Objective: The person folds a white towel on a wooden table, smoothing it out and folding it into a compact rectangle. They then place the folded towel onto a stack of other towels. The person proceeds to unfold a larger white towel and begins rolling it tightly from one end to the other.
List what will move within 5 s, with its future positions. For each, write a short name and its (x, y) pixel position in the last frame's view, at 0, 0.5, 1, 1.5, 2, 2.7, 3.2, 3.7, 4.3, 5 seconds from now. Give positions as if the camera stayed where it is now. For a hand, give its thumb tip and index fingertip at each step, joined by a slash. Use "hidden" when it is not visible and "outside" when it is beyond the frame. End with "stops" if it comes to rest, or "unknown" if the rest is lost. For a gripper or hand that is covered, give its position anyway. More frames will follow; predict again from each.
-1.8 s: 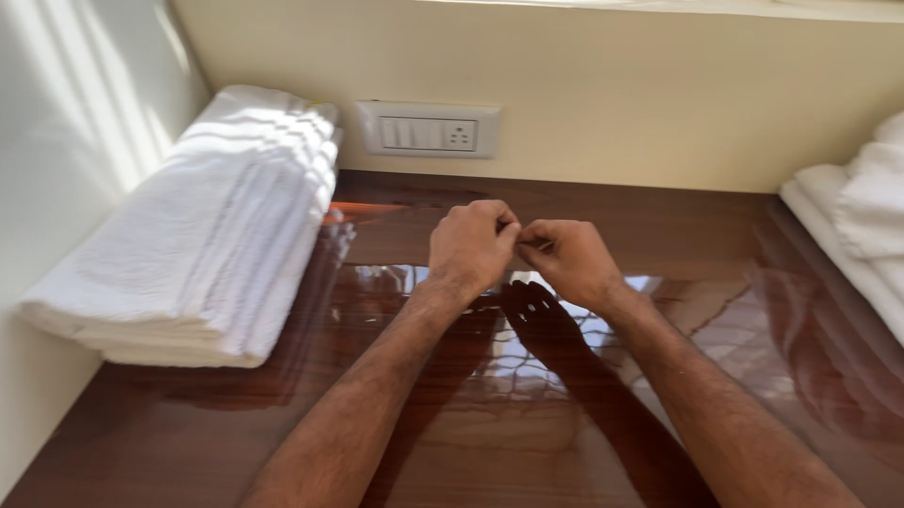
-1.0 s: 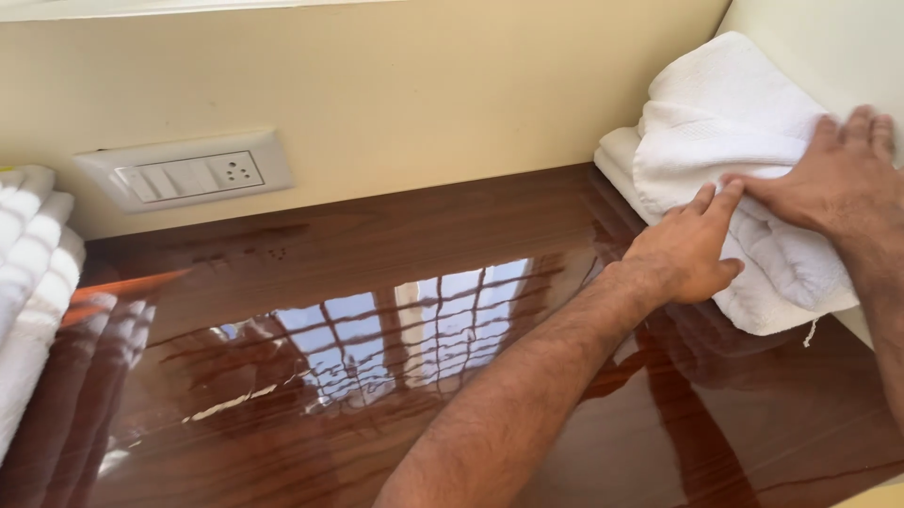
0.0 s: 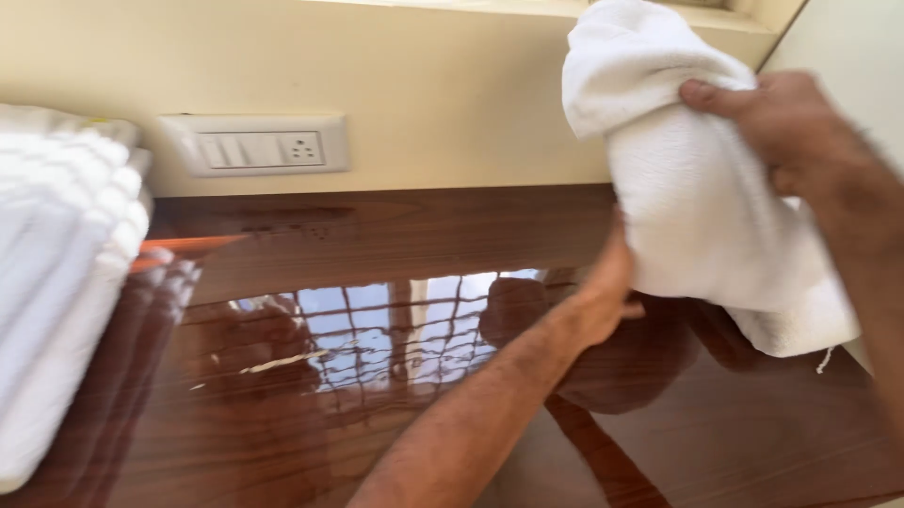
white bath towel: (685, 162) (459, 299) (409, 346) (436, 358) (405, 386) (418, 359) (423, 366) (328, 395) (344, 315) (394, 350)
left hand: (624, 204)/(639, 213) (410, 196)/(392, 229) (327, 283)/(315, 292) (451, 275)/(415, 290) (538, 371)/(533, 299) (417, 298)/(381, 251) (404, 334)/(396, 281) (300, 242)/(271, 210) (143, 223)/(73, 226) (35, 361)/outside
right hand: (687, 100)/(713, 114) (538, 226)/(549, 212) (501, 271)/(499, 266) (490, 284)/(492, 272) (617, 233)/(592, 233) (555, 275)/(560, 260) (528, 309)/(553, 302) (544, 306)/(552, 283) (652, 273)/(679, 268) unknown

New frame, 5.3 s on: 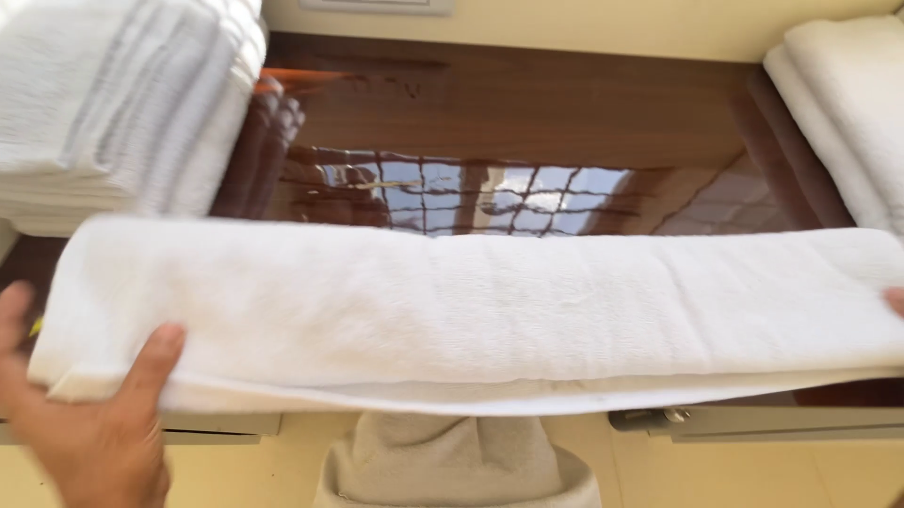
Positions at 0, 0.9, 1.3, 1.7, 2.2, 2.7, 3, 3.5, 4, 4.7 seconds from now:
white bath towel: (459, 313) (472, 346) (486, 341) (499, 330) (523, 294) (528, 300) (520, 303) (520, 287) (543, 264) (531, 268)
left hand: (185, 332)/(39, 287) (328, 408)/(327, 299) (320, 307)/(302, 285) (322, 221)/(298, 230) (363, 158)/(354, 149) (549, 222)/(521, 174) (491, 260)/(496, 163) (450, 215)/(456, 148) (451, 146)/(455, 131) (444, 173)/(439, 135)

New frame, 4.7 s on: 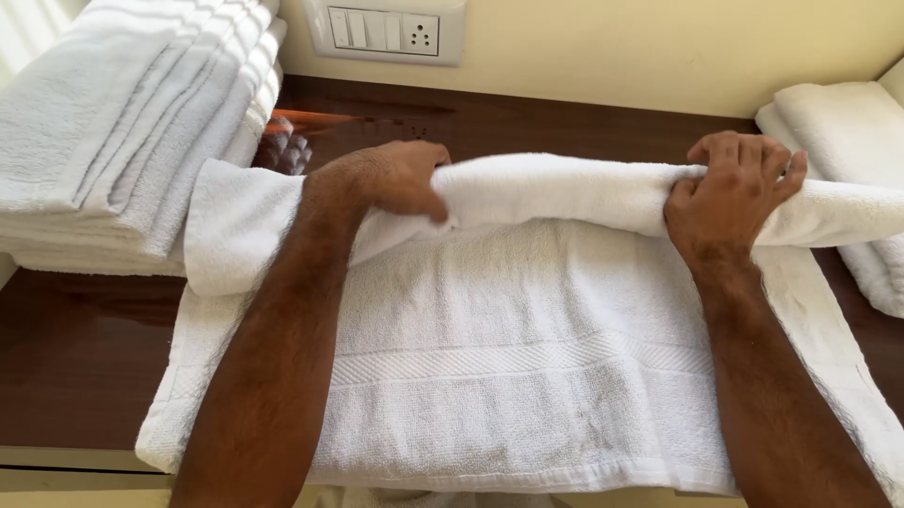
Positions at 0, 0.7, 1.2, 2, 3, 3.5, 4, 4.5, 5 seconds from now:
white bath towel: (523, 310) (534, 286) (534, 286) (535, 295) (519, 243) (512, 231) (516, 237) (513, 244) (511, 225)
left hand: (440, 216)/(437, 180) (414, 130)/(405, 85) (404, 155)/(411, 126) (437, 156)/(424, 116) (437, 164)/(436, 151) (445, 175)/(444, 123) (438, 180)/(443, 127) (444, 171)/(436, 158) (448, 127)/(427, 122)
right hand: (704, 187)/(698, 172) (711, 191)/(700, 181) (702, 184)/(709, 166) (712, 188)/(714, 184) (691, 225)/(708, 195) (674, 235)/(684, 175) (711, 231)/(719, 189) (744, 195)/(737, 200) (706, 144)/(706, 151)

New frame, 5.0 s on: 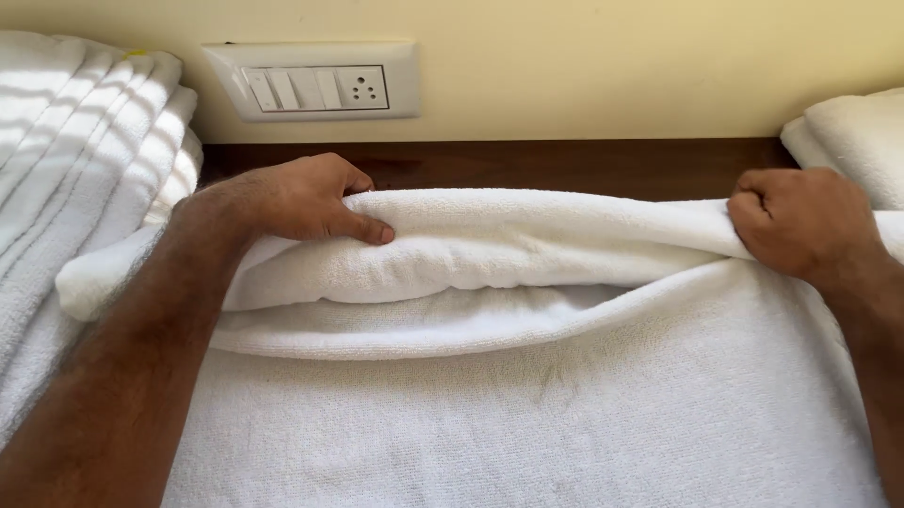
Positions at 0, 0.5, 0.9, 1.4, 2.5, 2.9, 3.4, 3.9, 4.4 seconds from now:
white bath towel: (501, 339) (511, 327) (510, 367) (523, 385) (515, 379) (513, 363) (506, 361) (502, 355) (517, 330)
left hand: (396, 236)/(370, 220) (455, 298)/(453, 272) (448, 331)/(441, 299) (494, 501)/(491, 395) (422, 310)/(402, 280) (420, 357)/(406, 260) (354, 322)/(368, 249) (314, 268)/(286, 234) (288, 222)/(285, 211)
right hand: (747, 197)/(744, 200) (661, 248)/(689, 237) (700, 327)/(722, 257) (732, 404)/(764, 333) (747, 326)/(786, 310) (745, 334)/(763, 294) (753, 283)/(764, 255) (755, 240)/(785, 218) (754, 219)/(797, 179)

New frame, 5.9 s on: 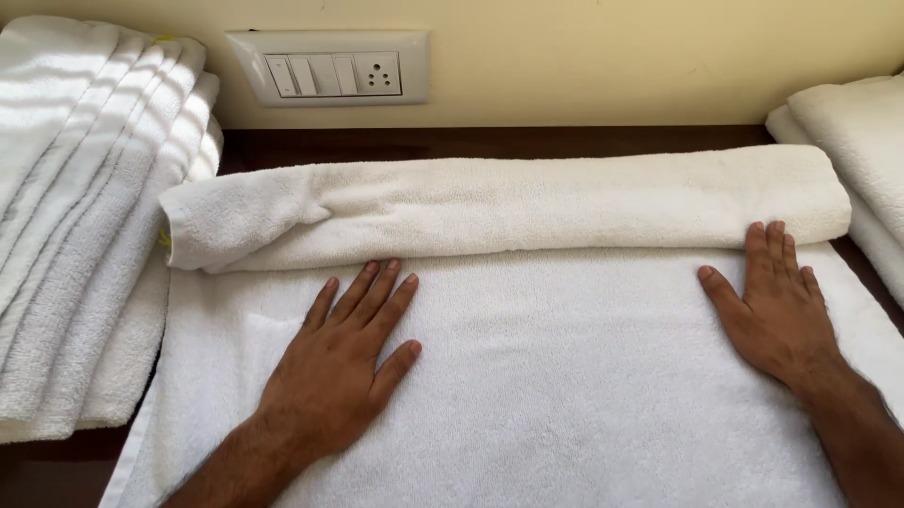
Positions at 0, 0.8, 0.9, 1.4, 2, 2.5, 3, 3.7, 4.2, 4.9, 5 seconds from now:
white bath towel: (516, 317) (514, 342) (514, 337) (512, 297) (508, 283) (502, 280) (490, 278) (497, 281) (508, 351) (518, 359) (519, 347)
left hand: (416, 349)/(408, 279) (366, 309)/(376, 242) (369, 282)/(376, 225) (398, 216)/(386, 177) (371, 200)/(320, 133) (348, 192)/(329, 149) (399, 220)/(377, 180) (403, 235)/(386, 182) (400, 356)/(373, 296) (368, 277)/(336, 231) (371, 268)/(338, 228)
right hand: (709, 277)/(764, 231) (778, 293)/(769, 232) (767, 277)/(762, 229) (762, 211)/(773, 193) (750, 200)/(750, 187) (704, 193)/(752, 162) (687, 202)/(709, 181) (685, 211)/(713, 173) (733, 306)/(763, 259) (748, 290)/(768, 271) (743, 269)/(755, 248)

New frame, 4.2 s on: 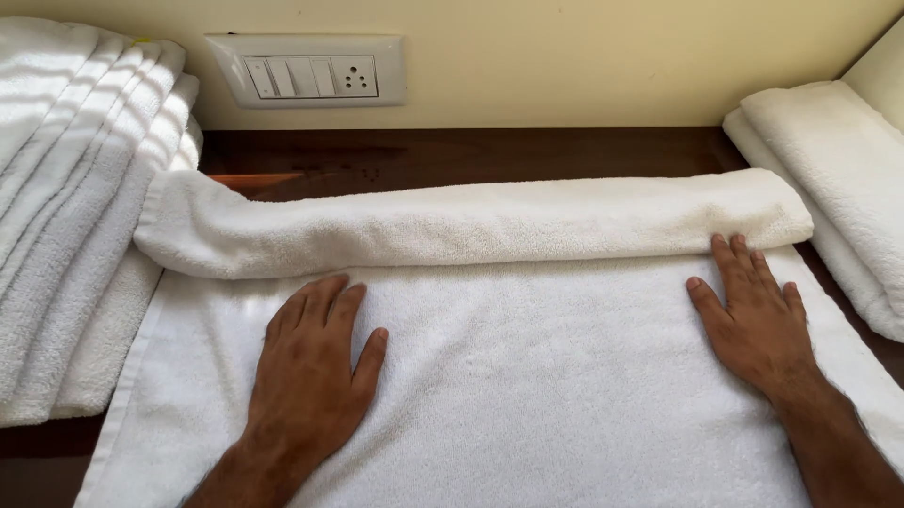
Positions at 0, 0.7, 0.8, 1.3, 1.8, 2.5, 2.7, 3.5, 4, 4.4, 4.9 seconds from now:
white bath towel: (487, 332) (498, 340) (499, 330) (476, 291) (474, 277) (478, 261) (474, 260) (482, 271) (477, 313) (482, 328) (474, 298)
left hand: (385, 335)/(358, 281) (352, 264)/(321, 220) (356, 255)/(322, 218) (352, 234)/(332, 214) (350, 231)/(331, 166) (331, 220)/(308, 160) (325, 214)/(296, 151) (372, 249)/(344, 196) (372, 353)/(342, 280) (353, 301)/(339, 261) (319, 221)/(318, 186)
right hand: (694, 284)/(721, 241) (709, 270)/(727, 253) (705, 252)/(716, 232) (666, 209)/(683, 200) (675, 194)/(691, 190) (658, 185)/(699, 133) (637, 209)/(693, 138) (638, 213)/(653, 181) (668, 277)/(692, 246) (664, 263)/(703, 248) (644, 244)/(692, 247)

